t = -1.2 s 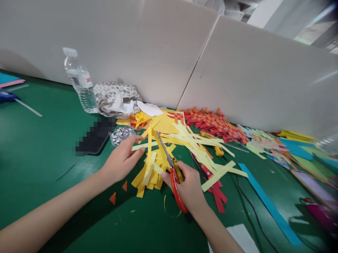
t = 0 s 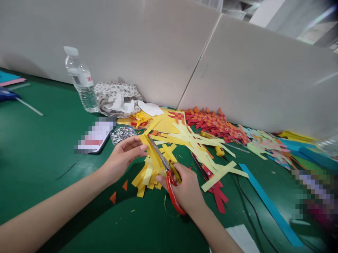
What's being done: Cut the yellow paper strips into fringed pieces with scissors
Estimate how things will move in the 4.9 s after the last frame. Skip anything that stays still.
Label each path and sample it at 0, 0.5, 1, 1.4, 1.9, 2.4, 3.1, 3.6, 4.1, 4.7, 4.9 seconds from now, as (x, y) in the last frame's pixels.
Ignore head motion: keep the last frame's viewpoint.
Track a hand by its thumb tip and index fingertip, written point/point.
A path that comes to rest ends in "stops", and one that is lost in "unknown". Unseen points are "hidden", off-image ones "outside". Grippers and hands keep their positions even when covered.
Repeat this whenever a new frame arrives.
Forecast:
red-handled scissors: (168, 171) (167, 172) (167, 173) (167, 172) (167, 172) (167, 173) (172, 168) (167, 171) (172, 165) (172, 164) (175, 162)
yellow paper strip: (153, 155) (150, 158) (151, 159) (152, 161) (153, 163) (152, 166) (154, 173) (152, 160) (157, 170) (157, 172) (160, 168)
left hand: (146, 147)/(146, 142) (149, 148)/(146, 151) (149, 149)/(146, 151) (150, 150)/(146, 152) (151, 151)/(148, 153) (153, 154)/(151, 154) (157, 161)/(154, 162) (148, 148)/(144, 151) (159, 161)/(151, 162) (154, 153)/(151, 160) (158, 160)/(154, 165)
right hand: (159, 177)/(175, 180) (158, 179)/(174, 180) (157, 179)/(173, 180) (157, 178)/(170, 176) (159, 179)/(173, 181) (160, 179)/(175, 181) (162, 174)/(178, 178) (160, 177)/(173, 175) (158, 179)/(169, 171) stops

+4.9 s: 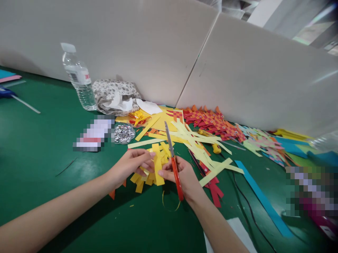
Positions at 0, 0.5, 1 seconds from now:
left hand: (156, 157)/(153, 162) (162, 178)/(157, 170) (157, 170)/(155, 161)
right hand: (157, 174)/(168, 166) (160, 168)/(170, 164) (158, 173)/(169, 165)

